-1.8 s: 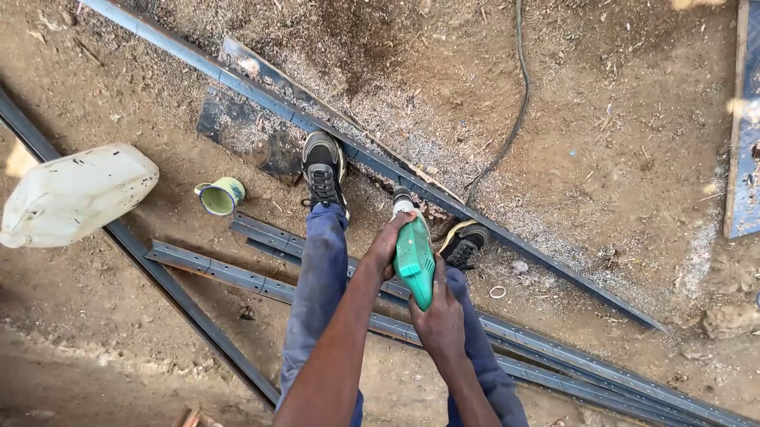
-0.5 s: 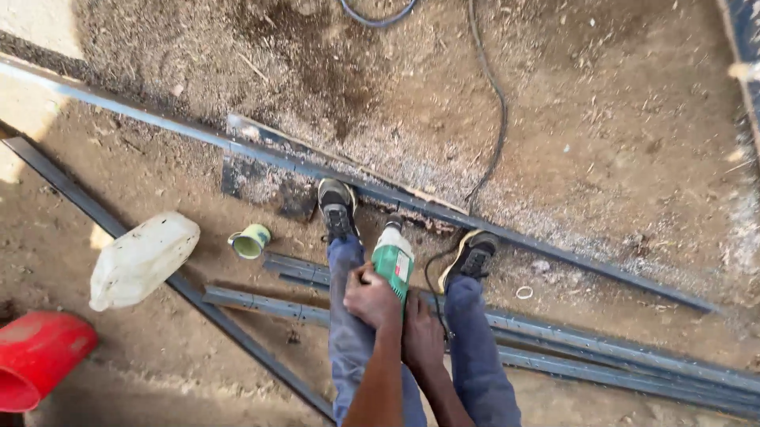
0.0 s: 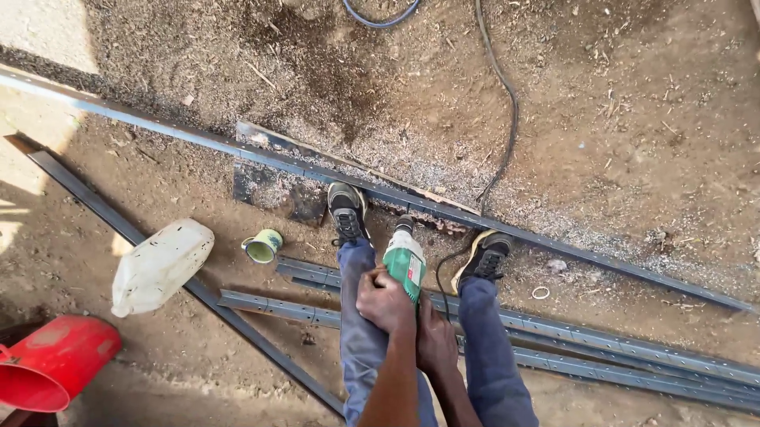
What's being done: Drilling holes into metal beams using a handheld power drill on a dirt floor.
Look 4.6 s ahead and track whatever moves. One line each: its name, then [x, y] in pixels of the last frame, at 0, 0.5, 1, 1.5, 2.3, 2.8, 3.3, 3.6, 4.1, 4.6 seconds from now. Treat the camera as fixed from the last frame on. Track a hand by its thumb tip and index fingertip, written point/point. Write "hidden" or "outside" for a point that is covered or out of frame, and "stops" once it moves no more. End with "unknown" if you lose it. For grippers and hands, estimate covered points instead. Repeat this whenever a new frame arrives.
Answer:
green power drill: [404, 263] [407, 263] [406, 258] [401, 258] [403, 255] [407, 256] [408, 252] stops
left hand: [375, 279]/[383, 269] [378, 273]/[383, 267] [371, 271]/[377, 265] [365, 271]/[370, 264] [368, 265]/[372, 262] [370, 262]/[371, 258] [367, 261]/[367, 256] [371, 262]/[374, 257] [370, 257]/[374, 251] [372, 255]/[374, 250]
right hand: [409, 322]/[421, 291] [413, 326]/[427, 285] [413, 321]/[423, 285] [408, 322]/[417, 288] [412, 317]/[420, 285] [421, 314]/[423, 285] [424, 315]/[424, 284] [425, 317]/[427, 286] [419, 315]/[421, 287] [417, 309]/[421, 283]

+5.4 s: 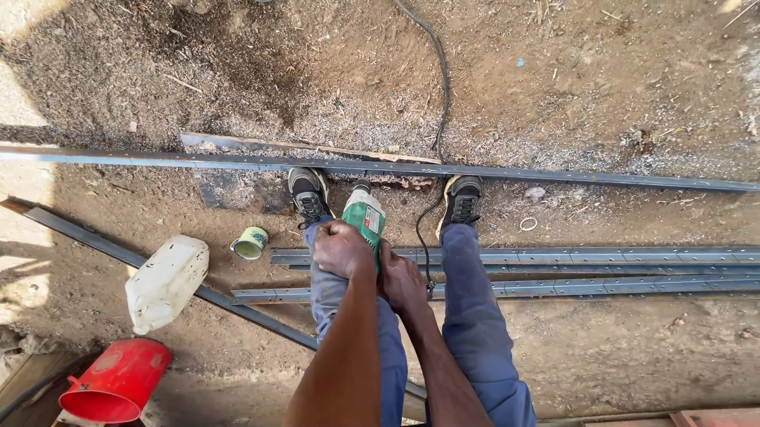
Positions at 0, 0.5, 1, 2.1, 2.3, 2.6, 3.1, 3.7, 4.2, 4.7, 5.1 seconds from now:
green power drill: [363, 218] [364, 219] [363, 221] [365, 221] [364, 220] [364, 223] [368, 213] [371, 272] [373, 266] [342, 245] [335, 242]
left hand: [333, 231]/[335, 227] [333, 229]/[337, 226] [332, 231]/[337, 228] [334, 230]/[337, 227] [337, 234]/[339, 231] [337, 235]/[341, 233] [337, 220]/[333, 217] [335, 253]/[333, 255] [354, 226]/[380, 232] [325, 207]/[337, 213] [317, 205]/[329, 213]
right hand: [381, 274]/[380, 248] [382, 272]/[379, 248] [378, 276]/[380, 247] [379, 277]/[383, 246] [380, 276]/[382, 244] [383, 279]/[382, 246] [442, 242]/[444, 234] [384, 323]/[397, 279] [385, 313]/[394, 268] [361, 282]/[369, 246] [351, 281]/[358, 240]

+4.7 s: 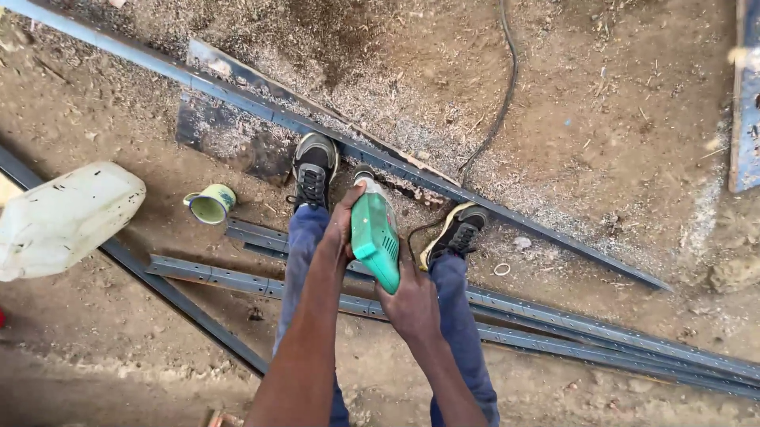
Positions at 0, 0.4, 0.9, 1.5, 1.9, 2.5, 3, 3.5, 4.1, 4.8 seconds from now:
green power drill: [373, 234] [366, 228] [359, 229] [349, 236] [369, 228] [374, 221] [369, 216] [376, 210] [375, 208] [370, 205]
left hand: [370, 185]/[377, 197] [361, 180]/[368, 194] [329, 221]/[338, 210] [336, 239]/[326, 231] [359, 241]/[352, 228] [366, 228]/[358, 220] [357, 226]/[346, 219] [368, 215]/[355, 208] [368, 206]/[355, 198] [358, 202]/[344, 195]
right hand: [382, 283]/[401, 244] [372, 277]/[394, 233] [363, 283]/[387, 237] [363, 302]/[372, 249] [376, 294]/[394, 249] [393, 286]/[399, 237] [379, 290]/[390, 238] [377, 284]/[394, 236] [362, 275]/[383, 241] [366, 275]/[389, 228]

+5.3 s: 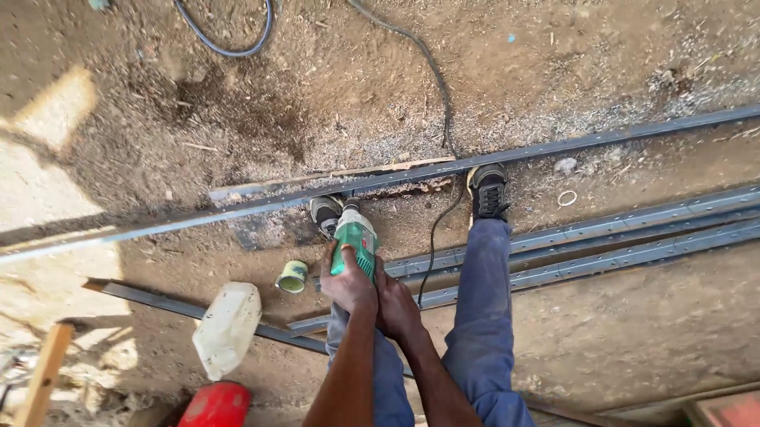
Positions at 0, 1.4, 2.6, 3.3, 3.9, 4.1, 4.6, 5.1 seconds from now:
green power drill: [354, 243] [349, 245] [344, 261] [351, 262] [356, 252] [357, 250] [353, 250] [340, 261]
left hand: [346, 243]/[333, 240] [337, 245]/[326, 255] [330, 267]/[328, 262] [342, 277]/[334, 269] [351, 262]/[340, 256] [350, 253]/[340, 253] [337, 254]/[331, 252] [323, 263]/[319, 263]
right hand: [367, 298]/[380, 258] [370, 297]/[369, 255] [366, 315]/[365, 268] [383, 313]/[379, 267] [379, 306]/[380, 263] [370, 308]/[378, 265] [363, 311]/[372, 265] [365, 314]/[354, 269]

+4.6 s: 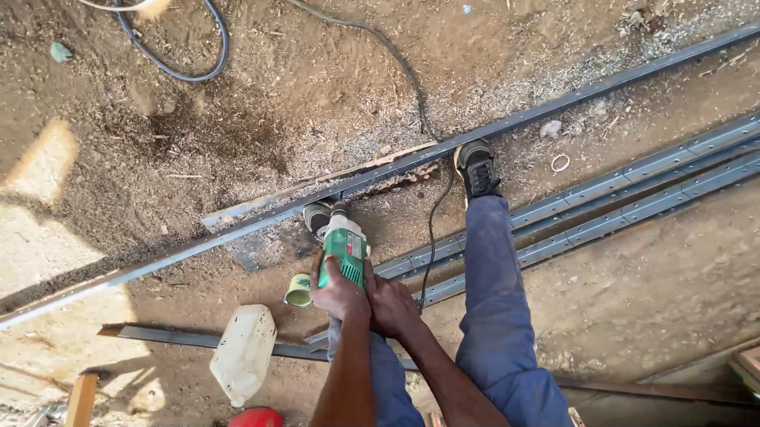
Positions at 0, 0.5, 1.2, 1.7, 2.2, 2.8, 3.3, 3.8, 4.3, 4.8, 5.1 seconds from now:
green power drill: [343, 249] [332, 262] [340, 263] [339, 258] [342, 251] [340, 251] [338, 253] [338, 254] [337, 254] [358, 287] [417, 314]
left hand: [328, 255]/[323, 255] [316, 266]/[313, 268] [331, 279]/[322, 272] [334, 273]/[325, 267] [341, 261]/[330, 259] [333, 260]/[325, 256] [327, 264]/[322, 261] [330, 268]/[323, 262] [324, 257]/[319, 260] [340, 297]/[337, 281] [377, 319]/[396, 307]
right hand: [362, 309]/[365, 261] [365, 312]/[347, 268] [379, 310]/[374, 267] [375, 311]/[372, 271] [366, 306]/[369, 263] [367, 307]/[369, 259] [367, 310]/[365, 261] [367, 311]/[364, 266] [370, 307]/[367, 262] [394, 333]/[386, 280] [452, 360]/[440, 303]

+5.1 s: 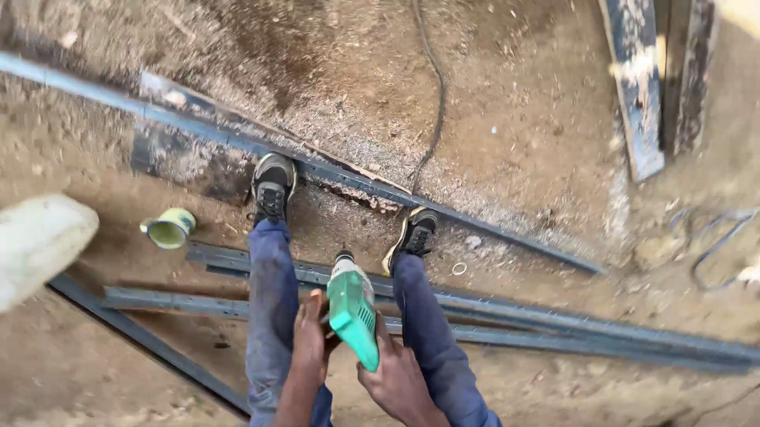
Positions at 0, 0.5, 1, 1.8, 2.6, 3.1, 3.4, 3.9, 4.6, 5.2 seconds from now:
green power drill: [351, 308] [301, 345] [135, 297] [168, 280] [234, 279] [229, 243] [234, 242] [266, 267] [303, 267] [303, 261]
long blue-grey metal beam: [296, 161] [296, 161] [296, 161] [275, 141] [289, 148] [294, 149] [293, 151] [316, 157] [360, 177] [357, 183]
left hand: [314, 292]/[329, 294] [265, 322]/[303, 303] [105, 275]/[144, 272] [131, 255]/[161, 254] [208, 265]/[207, 258] [208, 222]/[203, 225] [216, 223]/[210, 219] [253, 248]/[239, 240] [296, 248]/[280, 238] [293, 240]/[279, 234]
right hand: [361, 365]/[377, 309] [344, 395]/[326, 336] [166, 333]/[159, 285] [315, 171]/[328, 168] [302, 158]/[310, 152] [300, 158]/[304, 161] [295, 151]/[301, 162] [339, 166]/[349, 176] [441, 213]/[452, 218] [400, 205]/[412, 205]

